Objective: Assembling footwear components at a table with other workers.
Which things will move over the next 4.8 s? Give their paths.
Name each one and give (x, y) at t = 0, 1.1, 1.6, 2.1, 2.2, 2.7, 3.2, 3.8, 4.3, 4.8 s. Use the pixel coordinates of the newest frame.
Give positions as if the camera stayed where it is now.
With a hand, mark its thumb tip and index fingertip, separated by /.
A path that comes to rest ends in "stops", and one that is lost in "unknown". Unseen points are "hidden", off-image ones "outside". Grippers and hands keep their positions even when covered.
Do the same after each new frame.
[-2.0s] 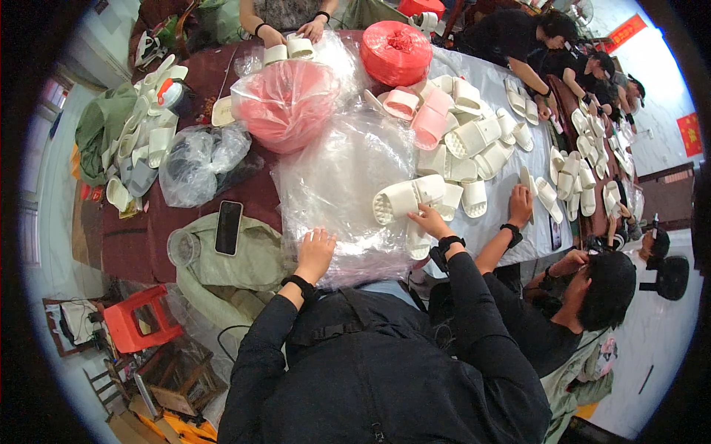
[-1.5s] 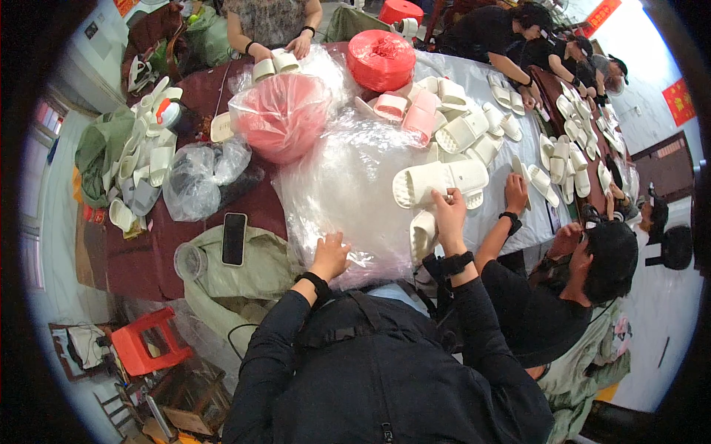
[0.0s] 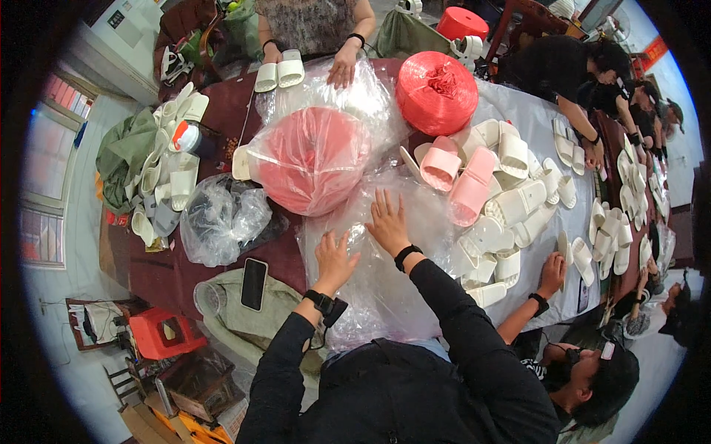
pair of white slippers: (480, 261) (480, 261) (480, 261) (480, 261) (480, 261) (468, 272) (477, 250) (484, 310) (402, 362) (413, 318)
clear plastic bag: hidden hidden hidden hidden hidden hidden (371, 267) (369, 270) (372, 277) (374, 285)
left hand: (356, 254)/(347, 231) (315, 192)/(315, 187) (314, 203)/(314, 198) (328, 210)/(322, 199) (337, 230)/(328, 215) (341, 314)/(353, 301) (341, 310)/(349, 296) (352, 296)/(343, 291) (357, 294)/(362, 284) (366, 309)/(379, 301)
right hand: (367, 225)/(375, 202) (347, 221)/(345, 204) (338, 212)/(341, 194) (345, 213)/(344, 199) (358, 226)/(355, 212) (475, 292)/(485, 287) (465, 267)/(470, 242) (491, 314)/(490, 303) (418, 348)/(412, 348) (433, 317)/(421, 309)

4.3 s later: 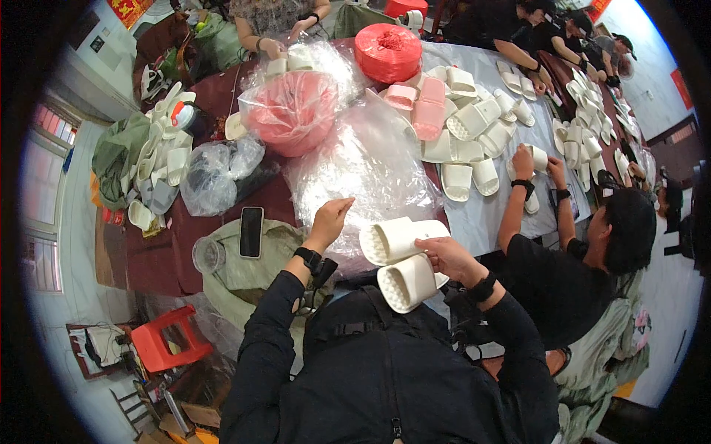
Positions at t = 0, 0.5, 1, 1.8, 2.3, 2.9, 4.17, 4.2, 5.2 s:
pair of white slippers: (408, 258) (407, 217) (390, 171) (338, 252) (281, 325) (279, 322) hidden hidden hidden
clear plastic bag: (361, 194) (364, 195) (391, 185) (364, 240) (289, 319) (286, 322) hidden hidden hidden
green woven sack: (250, 272) (250, 272) (250, 272) (270, 288) (282, 283) (268, 300) (255, 303) (256, 304) (271, 287)
left hand: (350, 205)/(353, 197) (360, 215)/(370, 202) (419, 248)/(433, 238) (315, 301)/(313, 299) (291, 346)/(281, 337) (254, 386)/(254, 382) (208, 366)/(208, 363) (211, 369)/(210, 366) (240, 272)/(232, 268)
right hand: (419, 241)/(414, 249) (426, 215)/(413, 212) (414, 171)/(397, 168) (400, 219)/(389, 216) (275, 329)/(264, 330) (332, 322)/(320, 318) (357, 330)/(358, 329) (357, 329)/(359, 328) (334, 325)/(336, 322)

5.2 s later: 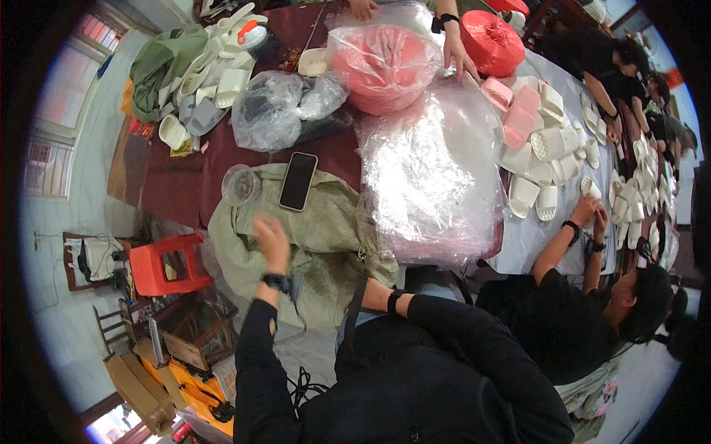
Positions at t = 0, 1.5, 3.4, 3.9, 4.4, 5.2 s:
pair of white slippers: (550, 147) (543, 157) (461, 174) (486, 205) (499, 244) (497, 199)
clear plastic bag: (431, 178) (431, 178) (431, 178) (427, 172) (442, 177) (487, 186)
green woven sack: (302, 244) (283, 238) stops
left hand: (273, 221)/(265, 215) (384, 217)/(394, 203) (408, 214)/(412, 198) (423, 211)/(421, 210) (473, 211)/(478, 195) (507, 262)/(532, 251)
right hand: (357, 301)/(359, 298) (537, 144)/(549, 133) (449, 178)/(464, 164) (501, 195)/(489, 196) (511, 238)/(499, 235) (501, 227)/(500, 206)

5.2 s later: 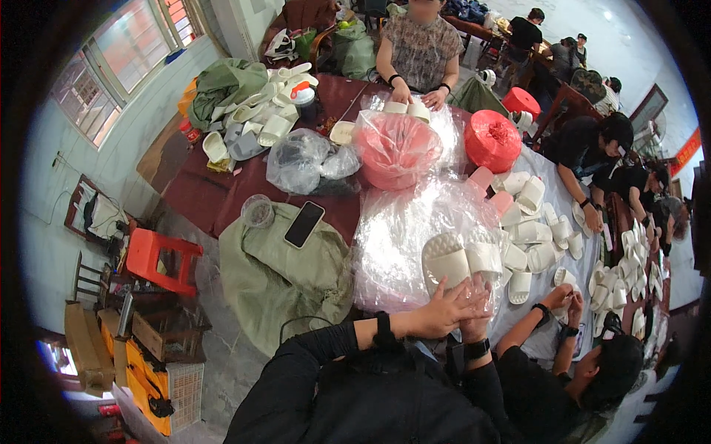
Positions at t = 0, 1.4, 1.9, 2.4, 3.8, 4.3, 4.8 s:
pair of white slippers: (462, 266) (370, 308) (291, 311) (279, 300) (296, 299) hidden hidden
clear plastic bag: (455, 255) (388, 309) (310, 323) (292, 309) (296, 299) hidden hidden
green woven sack: (283, 272) (283, 272) (292, 275) (303, 277) (276, 279) (280, 280) (276, 257)
left hand: (463, 322)/(487, 315) (346, 292)/(349, 288) (307, 313)/(305, 307) (274, 304)/(273, 299) (204, 320)/(207, 318) (245, 290)/(246, 287) (384, 277)/(391, 268)
right hand: (464, 293)/(466, 276) (424, 303)/(416, 302) (348, 340)/(350, 348) (323, 342)/(320, 348) (322, 325)/(321, 318) (328, 333)/(330, 329) (476, 265)/(483, 259)

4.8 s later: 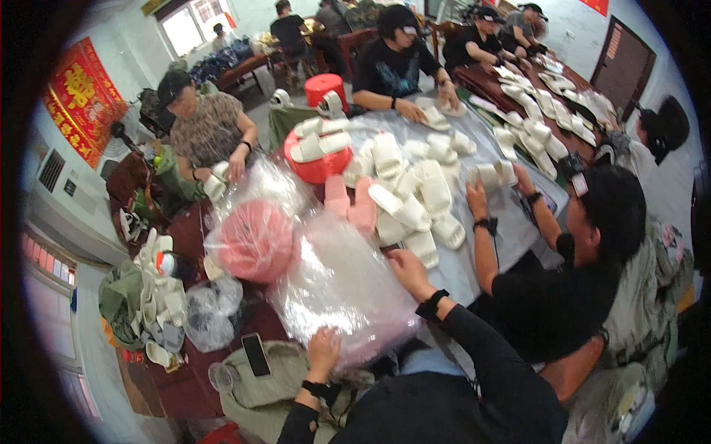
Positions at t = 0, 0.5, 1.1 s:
left hand: (338, 341)/(335, 330) (365, 338)/(358, 320) (362, 335)/(359, 321)
right hand: (390, 263)/(391, 253) (404, 224)/(408, 212) (412, 209)/(424, 206)

